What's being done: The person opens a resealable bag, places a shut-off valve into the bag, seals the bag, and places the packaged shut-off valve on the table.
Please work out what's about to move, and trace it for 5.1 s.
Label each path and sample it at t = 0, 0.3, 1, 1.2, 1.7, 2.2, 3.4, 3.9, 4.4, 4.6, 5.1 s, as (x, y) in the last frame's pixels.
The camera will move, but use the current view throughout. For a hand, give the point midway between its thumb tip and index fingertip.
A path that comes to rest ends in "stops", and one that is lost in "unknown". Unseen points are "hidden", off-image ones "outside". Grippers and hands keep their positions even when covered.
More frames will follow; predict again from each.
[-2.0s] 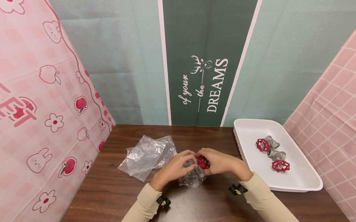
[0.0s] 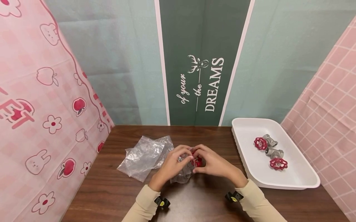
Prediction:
clear resealable plastic bag: (184, 170) (184, 170) (185, 168) (185, 168) (186, 167) (187, 167) (189, 163) (189, 161) (191, 156) stops
left hand: (196, 158) (195, 155) (191, 150) (193, 151) (192, 152) (192, 152) (185, 149) (183, 147) stops
right hand: (196, 167) (198, 165) (199, 165) (200, 164) (203, 161) (209, 161) (207, 149) (207, 144) (210, 141) stops

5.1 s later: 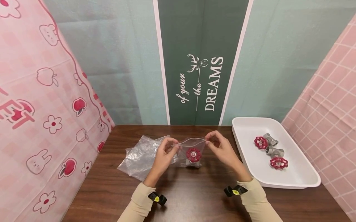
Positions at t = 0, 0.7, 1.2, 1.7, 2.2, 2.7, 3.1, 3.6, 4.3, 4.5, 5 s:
right hand: (210, 141) (208, 144) (207, 140) (192, 137) (184, 142) (184, 142) (185, 142) (185, 143) (187, 143) stops

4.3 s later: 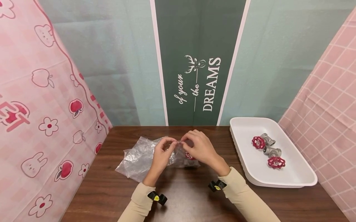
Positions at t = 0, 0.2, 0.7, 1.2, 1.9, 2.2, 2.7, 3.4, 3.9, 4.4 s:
left hand: (180, 143) (182, 143) (185, 144) (186, 144) (186, 144) (185, 144) (190, 144) stops

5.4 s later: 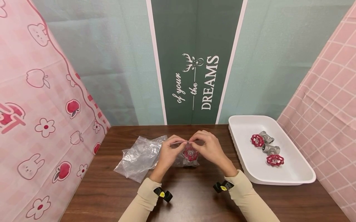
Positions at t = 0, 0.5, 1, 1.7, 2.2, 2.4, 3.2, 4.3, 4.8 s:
right hand: (193, 144) (195, 143) (197, 143) (199, 142) (199, 142) (200, 142) (203, 142) (201, 144) (195, 158)

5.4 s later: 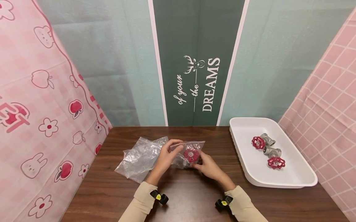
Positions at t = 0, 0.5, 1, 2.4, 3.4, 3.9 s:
metal shut-off valve with red handwheel: (191, 158) (190, 158) (190, 156) (198, 150) (208, 143) (209, 142)
clear resealable plastic bag: (187, 155) (189, 153) (190, 151) (198, 144) (207, 139) (208, 139)
left hand: (186, 146) (188, 157) (189, 158) (197, 148) (209, 146) (210, 144)
right hand: (194, 160) (194, 160) (194, 159) (203, 151) (216, 144) (218, 142)

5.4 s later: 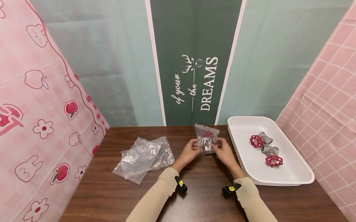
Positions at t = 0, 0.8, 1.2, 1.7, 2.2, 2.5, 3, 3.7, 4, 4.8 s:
clear resealable plastic bag: (137, 160) (137, 160) (137, 160) (137, 160) (137, 160) (137, 160) (139, 160) (140, 164) (141, 165) (145, 165)
left hand: (204, 146) (192, 149) (179, 148) (162, 149) (144, 146) (135, 146) (132, 149) (133, 150) (134, 151) (141, 154)
right hand: (219, 142) (201, 151) (186, 155) (175, 158) (168, 158) (165, 159) (162, 158) (161, 157) (161, 156) (163, 153)

